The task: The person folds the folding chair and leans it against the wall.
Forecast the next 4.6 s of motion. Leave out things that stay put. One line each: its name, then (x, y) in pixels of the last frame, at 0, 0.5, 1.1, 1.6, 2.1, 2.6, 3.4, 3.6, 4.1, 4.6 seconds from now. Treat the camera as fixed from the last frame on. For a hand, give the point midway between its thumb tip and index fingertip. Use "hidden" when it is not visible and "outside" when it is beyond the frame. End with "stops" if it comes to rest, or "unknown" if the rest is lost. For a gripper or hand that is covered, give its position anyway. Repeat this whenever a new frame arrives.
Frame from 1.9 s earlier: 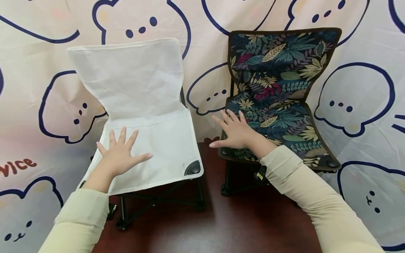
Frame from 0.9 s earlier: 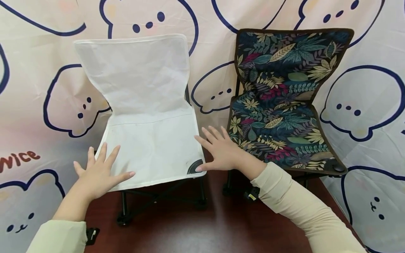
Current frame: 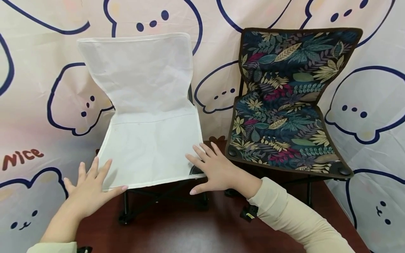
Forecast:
left hand: (114, 171) (111, 178) (110, 183) (104, 187) (92, 186) (86, 186) (88, 183) (89, 181) (88, 179) (90, 176)
right hand: (184, 172) (184, 180) (187, 183) (191, 178) (193, 174) (195, 174) (196, 174) (194, 173) (192, 172) (191, 171)

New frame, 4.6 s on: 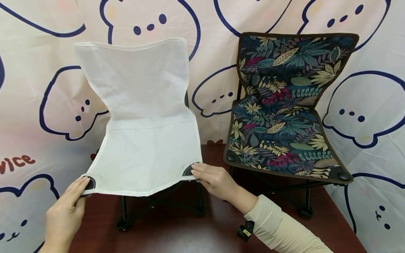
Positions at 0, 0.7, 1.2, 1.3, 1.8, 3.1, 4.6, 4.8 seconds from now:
left hand: (84, 184) (86, 181) (88, 179) (88, 179) (89, 176) (100, 165) (109, 156) (111, 155)
right hand: (190, 177) (188, 174) (186, 173) (185, 173) (184, 171) (181, 163) (178, 155) (178, 154)

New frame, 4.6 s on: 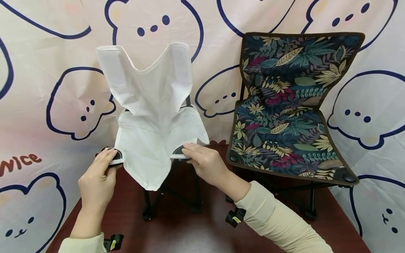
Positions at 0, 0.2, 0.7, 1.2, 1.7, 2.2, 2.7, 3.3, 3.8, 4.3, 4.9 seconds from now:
right hand: (180, 155) (180, 154) (180, 151) (179, 149) (178, 148) (176, 146) (175, 145) (173, 143) (172, 142) (170, 141) (167, 141)

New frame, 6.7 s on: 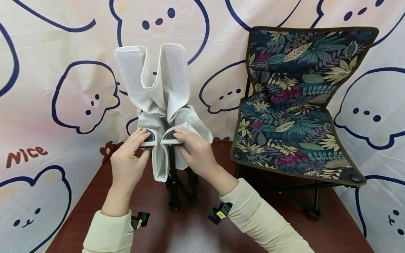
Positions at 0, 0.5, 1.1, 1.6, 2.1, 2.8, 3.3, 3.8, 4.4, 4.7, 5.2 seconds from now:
left hand: (144, 138) (140, 140) (133, 148) (134, 159) (143, 169) (152, 177) (157, 181) (161, 183) (164, 183) (164, 182) (165, 180)
right hand: (171, 140) (174, 142) (182, 147) (188, 154) (193, 161) (194, 173) (192, 178) (190, 180) (190, 178) stops

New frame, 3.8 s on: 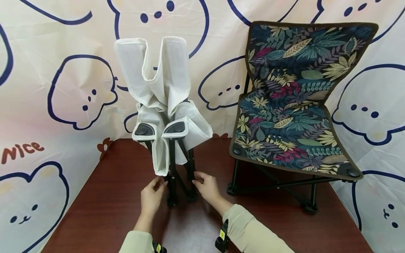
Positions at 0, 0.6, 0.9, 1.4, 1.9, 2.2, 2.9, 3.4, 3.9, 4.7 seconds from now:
white folding chair: (166, 116) (166, 116) (166, 116) (166, 114) (167, 111) (168, 110) (167, 105) (167, 101) stops
left hand: (160, 179) (163, 179) (163, 179) (164, 176) (165, 172) (165, 168) (166, 162) (166, 157) (165, 153) (165, 150)
right hand: (189, 176) (189, 175) (187, 175) (187, 173) (188, 170) (188, 166) (187, 158) (188, 151) (186, 148) (187, 147)

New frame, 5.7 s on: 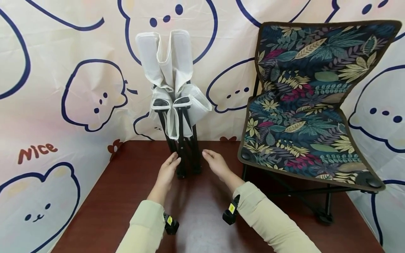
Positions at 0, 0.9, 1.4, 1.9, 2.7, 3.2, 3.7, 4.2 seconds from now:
left hand: (174, 155) (190, 152) (202, 150) (219, 148) (244, 159) (254, 161) stops
right hand: (199, 151) (204, 151) (223, 150) (246, 151) (286, 160) (317, 165) (334, 174) (341, 181)

